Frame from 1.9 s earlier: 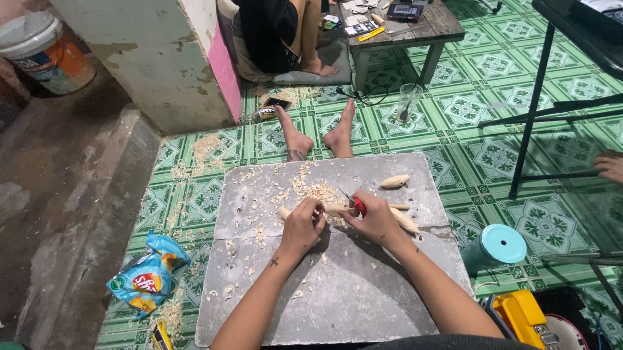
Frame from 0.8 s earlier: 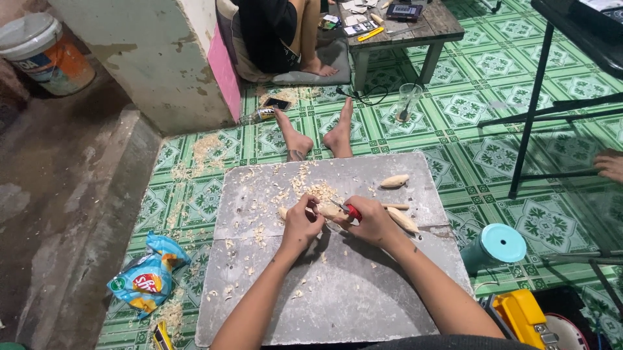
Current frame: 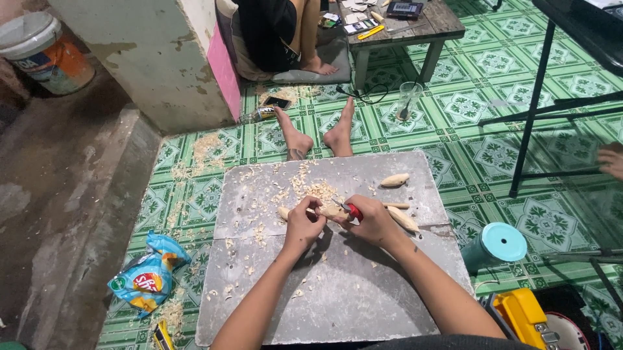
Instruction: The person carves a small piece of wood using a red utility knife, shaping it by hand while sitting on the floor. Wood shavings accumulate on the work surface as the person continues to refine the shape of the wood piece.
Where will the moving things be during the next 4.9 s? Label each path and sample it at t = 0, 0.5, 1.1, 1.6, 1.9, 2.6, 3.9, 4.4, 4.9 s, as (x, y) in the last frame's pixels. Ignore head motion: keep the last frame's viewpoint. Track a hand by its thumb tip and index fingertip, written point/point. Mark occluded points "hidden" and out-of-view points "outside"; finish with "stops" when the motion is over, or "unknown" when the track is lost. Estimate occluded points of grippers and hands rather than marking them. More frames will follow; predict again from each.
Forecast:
red utility knife: (352, 209) (358, 205) (363, 197) (366, 195) (353, 206) stops
partly carved wood piece: (331, 212) (333, 210) (332, 207) (332, 204) (332, 212) (336, 231) stops
left hand: (321, 217)/(321, 207) (320, 211)/(322, 205) (320, 210)/(319, 207) (318, 207)/(316, 195) (320, 201)/(320, 195) (342, 217)/(343, 209) stops
right hand: (339, 221)/(345, 211) (340, 216)/(350, 210) (341, 210)/(352, 205) (345, 202)/(355, 202) (338, 218)/(346, 217) (341, 212)/(342, 206) stops

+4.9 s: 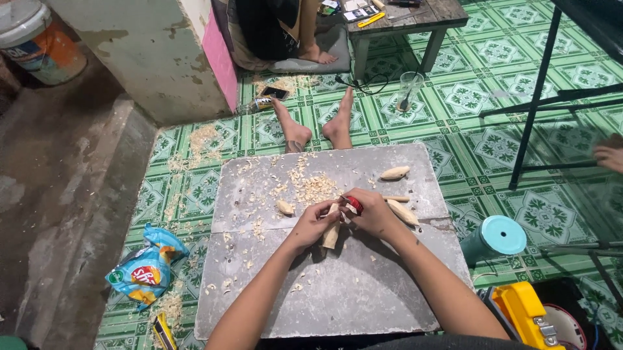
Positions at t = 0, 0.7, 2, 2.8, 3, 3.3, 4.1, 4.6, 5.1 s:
red utility knife: (353, 203) (352, 204) (361, 200) (366, 196) (364, 197) (361, 200) (351, 196) (348, 201) (342, 213)
partly carved wood piece: (332, 227) (332, 229) (333, 211) (341, 210) (338, 210) (334, 211) (321, 211) (320, 212) (317, 219)
left hand: (341, 211)/(345, 202) (342, 213)/(347, 202) (344, 215)/(343, 191) (342, 219)/(348, 198) (342, 219)/(347, 197) (343, 219)/(346, 199) (325, 202)/(329, 196) (324, 201)/(329, 198) (338, 217)/(327, 218)
right hand: (341, 209)/(340, 202) (343, 212)/(343, 207) (341, 203)/(342, 193) (344, 202)/(347, 192) (344, 205)/(345, 196) (343, 206)/(342, 196) (349, 187)/(348, 202) (339, 208)/(339, 198) (338, 221)/(332, 205)

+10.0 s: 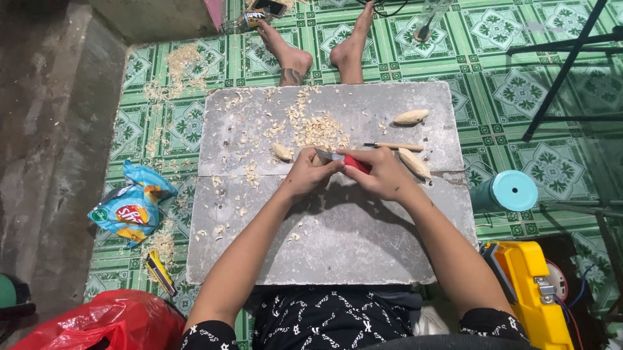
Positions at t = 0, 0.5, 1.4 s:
left hand: (351, 161)/(328, 175) (348, 162)/(330, 171) (348, 174)/(330, 178)

